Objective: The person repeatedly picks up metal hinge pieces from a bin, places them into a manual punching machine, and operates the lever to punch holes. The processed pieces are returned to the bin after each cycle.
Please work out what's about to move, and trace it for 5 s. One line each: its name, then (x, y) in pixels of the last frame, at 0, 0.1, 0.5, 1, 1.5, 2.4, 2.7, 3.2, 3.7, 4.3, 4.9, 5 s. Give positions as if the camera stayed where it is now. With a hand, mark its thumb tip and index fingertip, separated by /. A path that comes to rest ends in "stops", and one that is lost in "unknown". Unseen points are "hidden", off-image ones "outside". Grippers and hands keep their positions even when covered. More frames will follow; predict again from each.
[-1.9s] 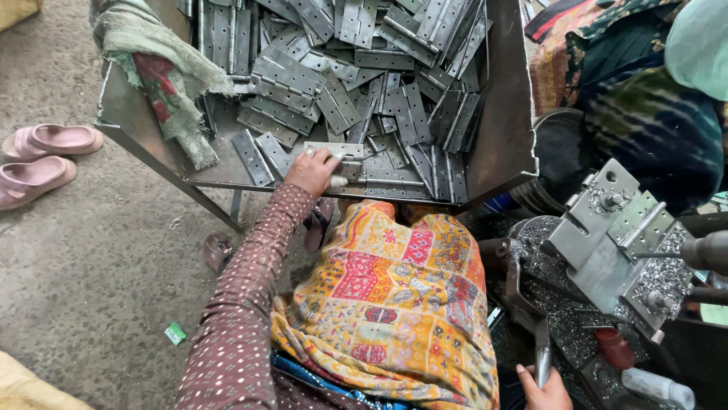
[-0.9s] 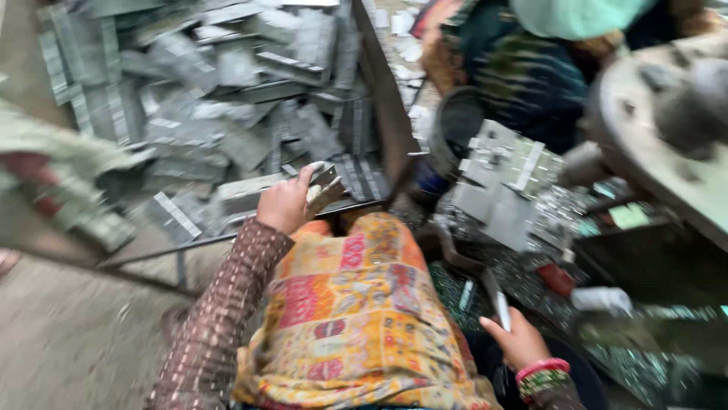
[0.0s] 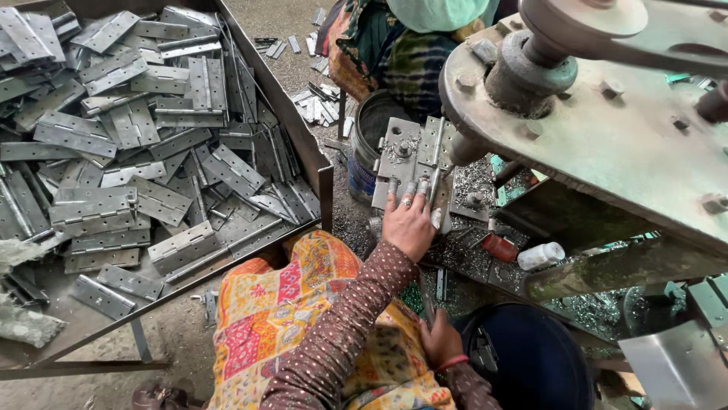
metal machine lever: (428, 296) (428, 299) (426, 299) (423, 299) (428, 297) (438, 287) (437, 285) (441, 283) (429, 297) (437, 286) (432, 292) (423, 299)
steel hinge: (430, 192) (431, 196) (432, 176) (433, 166) (439, 152) (448, 219) (402, 191) (435, 196) (431, 192) (434, 187) (437, 166) (435, 165)
left hand: (425, 217)/(422, 204) (426, 221)/(421, 209) (428, 200)/(425, 193) (430, 200)/(428, 194) (431, 183)/(432, 179) (444, 234)/(442, 227) (425, 213)/(426, 193) (433, 225)/(429, 203) (421, 221)/(421, 205) (428, 219)/(421, 207) (430, 197)/(428, 189) (428, 198)/(426, 190)
right hand: (421, 322)/(436, 315) (418, 325)/(431, 319) (423, 321)/(441, 310) (418, 323)/(433, 317) (422, 316)/(439, 313) (427, 309)/(443, 309) (429, 308)/(448, 308) (433, 309)/(447, 306) (424, 321)/(441, 314) (436, 316)/(450, 312) (428, 317)/(442, 312) (418, 318)/(431, 313)

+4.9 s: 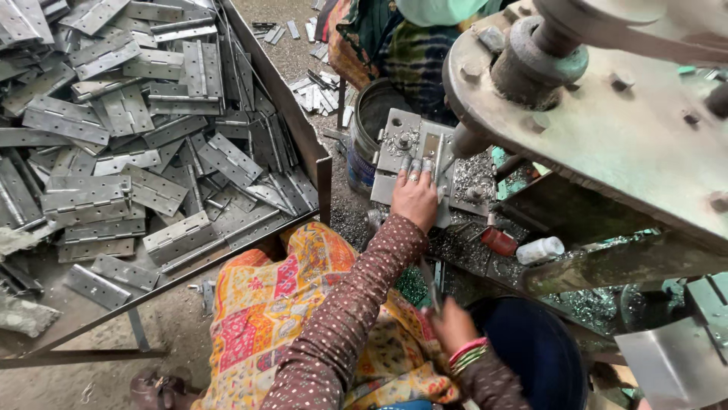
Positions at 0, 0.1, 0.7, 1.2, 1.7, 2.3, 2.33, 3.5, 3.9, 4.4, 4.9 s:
metal machine lever: (431, 285) (422, 292) (431, 290) (429, 286) (452, 279) (442, 279) (442, 281) (423, 294) (428, 290) (424, 291) (424, 296)
steel hinge: (437, 158) (435, 157) (437, 140) (433, 141) (435, 147) (435, 147) (435, 147) (435, 147) (440, 120) hidden hidden
steel hinge: (180, 238) (180, 238) (180, 238) (180, 238) (188, 235) (192, 233) (203, 228) (429, 190) (431, 169) (434, 153) (437, 146)
left hand: (430, 190)/(428, 182) (428, 191)/(426, 183) (430, 179)/(426, 175) (428, 190)/(425, 192) (184, 223)/(175, 215) (182, 239)/(182, 230) (190, 236)/(190, 225) (425, 218)/(420, 201) (435, 190)/(423, 180) (430, 186)/(427, 180) (431, 173)/(429, 167)

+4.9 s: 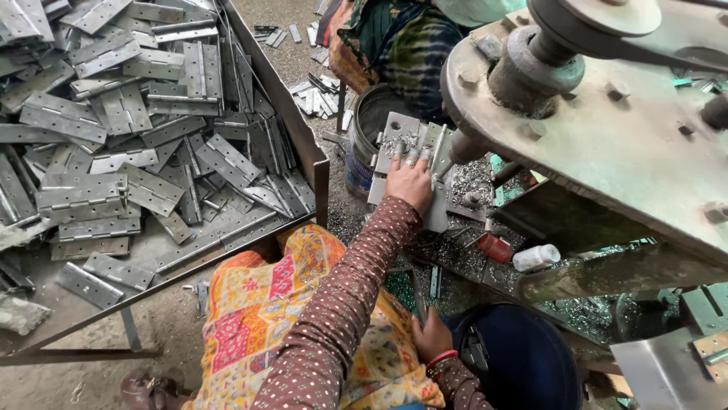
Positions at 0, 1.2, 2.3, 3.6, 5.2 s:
metal machine lever: (420, 298) (434, 285) (425, 286) (427, 298) (442, 276)
steel hinge: (436, 148) (409, 183) (432, 168) (439, 150) (438, 143)
steel hinge: (82, 198) (82, 198) (82, 198) (82, 198) (169, 193)
left hand: (429, 174)/(427, 168) (411, 201)/(410, 184) (423, 205)/(420, 192) (432, 179)/(431, 172) (204, 209)/(185, 203)
right hand: (414, 313)/(425, 314) (425, 308)/(443, 307) (414, 311)/(427, 311) (423, 315)/(437, 312) (435, 298)/(445, 294)

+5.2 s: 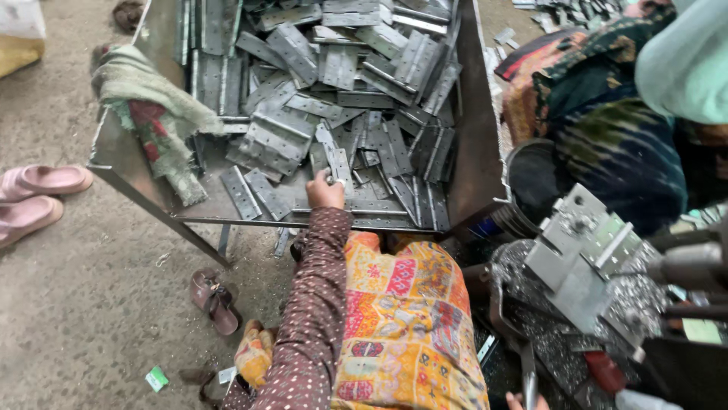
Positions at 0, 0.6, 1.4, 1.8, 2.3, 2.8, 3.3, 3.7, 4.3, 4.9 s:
metal machine lever: (528, 367) (522, 371) (499, 370) (505, 372) (493, 370) (508, 367) (495, 369) (488, 370) (527, 375) (521, 373)
steel hinge: (610, 245) (610, 245) (610, 245) (628, 226) hidden hidden hidden hidden hidden hidden
steel hinge: (331, 156) (672, 318) (671, 324) (654, 297) (646, 290) (665, 276) (659, 281) (659, 267) (726, 378) (627, 286)
left hand: (342, 181)/(330, 167) (569, 304)/(580, 280) (565, 314)/(567, 294) (568, 295)/(568, 283) (564, 290)/(564, 278) (577, 282)/(577, 271) (575, 284)/(574, 272) (582, 267)/(578, 259) (575, 344)/(583, 334) (586, 289)/(593, 269)
right hand: (510, 384)/(520, 386) (503, 390)/(520, 400) (484, 387)/(497, 389) (487, 384)/(501, 389) (481, 381)/(495, 382) (491, 384)/(502, 389) (479, 383)/(489, 387) (476, 384)/(488, 389) (505, 390)/(520, 399) (504, 389)/(518, 400)

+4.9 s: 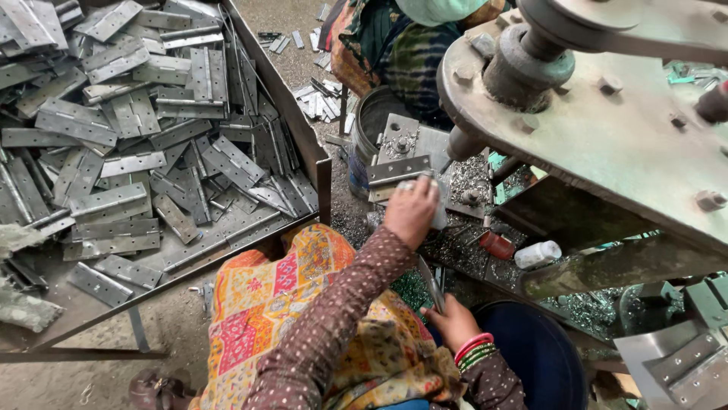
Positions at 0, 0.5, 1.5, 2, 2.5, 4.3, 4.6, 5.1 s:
metal machine lever: (432, 286) (433, 282) (430, 287) (432, 284) (432, 287) (440, 272) (439, 286) (434, 284)
steel hinge: (399, 178) (431, 190) (430, 167) (434, 159) (433, 147) (439, 146) stops
steel hinge: (110, 206) (110, 206) (110, 206) (110, 206) (110, 206) (106, 218) (312, 163) (434, 190)
left hand: (429, 192)/(427, 174) (430, 224)/(422, 207) (427, 195)/(423, 188) (428, 193)/(425, 186) (424, 180)/(423, 174) (155, 217)/(154, 204) (330, 172)/(324, 155) (435, 214)/(426, 194)

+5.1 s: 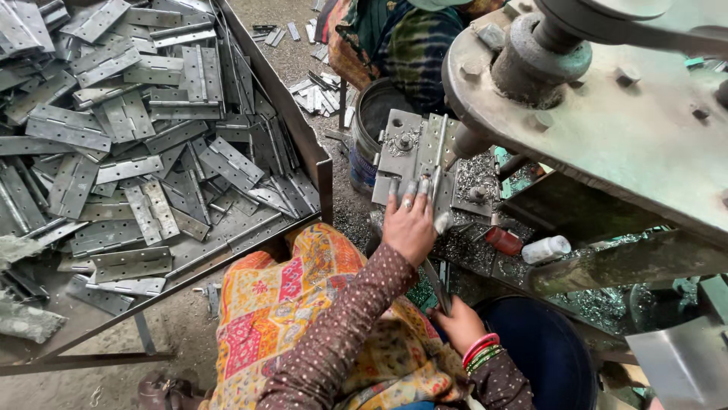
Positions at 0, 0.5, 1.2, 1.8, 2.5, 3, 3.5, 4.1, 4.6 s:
steel hinge: (433, 195) (434, 181) (436, 160) (434, 159) (437, 164) (452, 208) (432, 188) (438, 187) (433, 183)
left hand: (437, 216)/(426, 196) (429, 205)/(424, 190) (436, 187)/(430, 180) (430, 193)/(428, 182) (435, 197)/(428, 190) (441, 213)/(440, 209) (429, 206)/(404, 184) (436, 215)/(429, 199) (426, 211)/(424, 199)

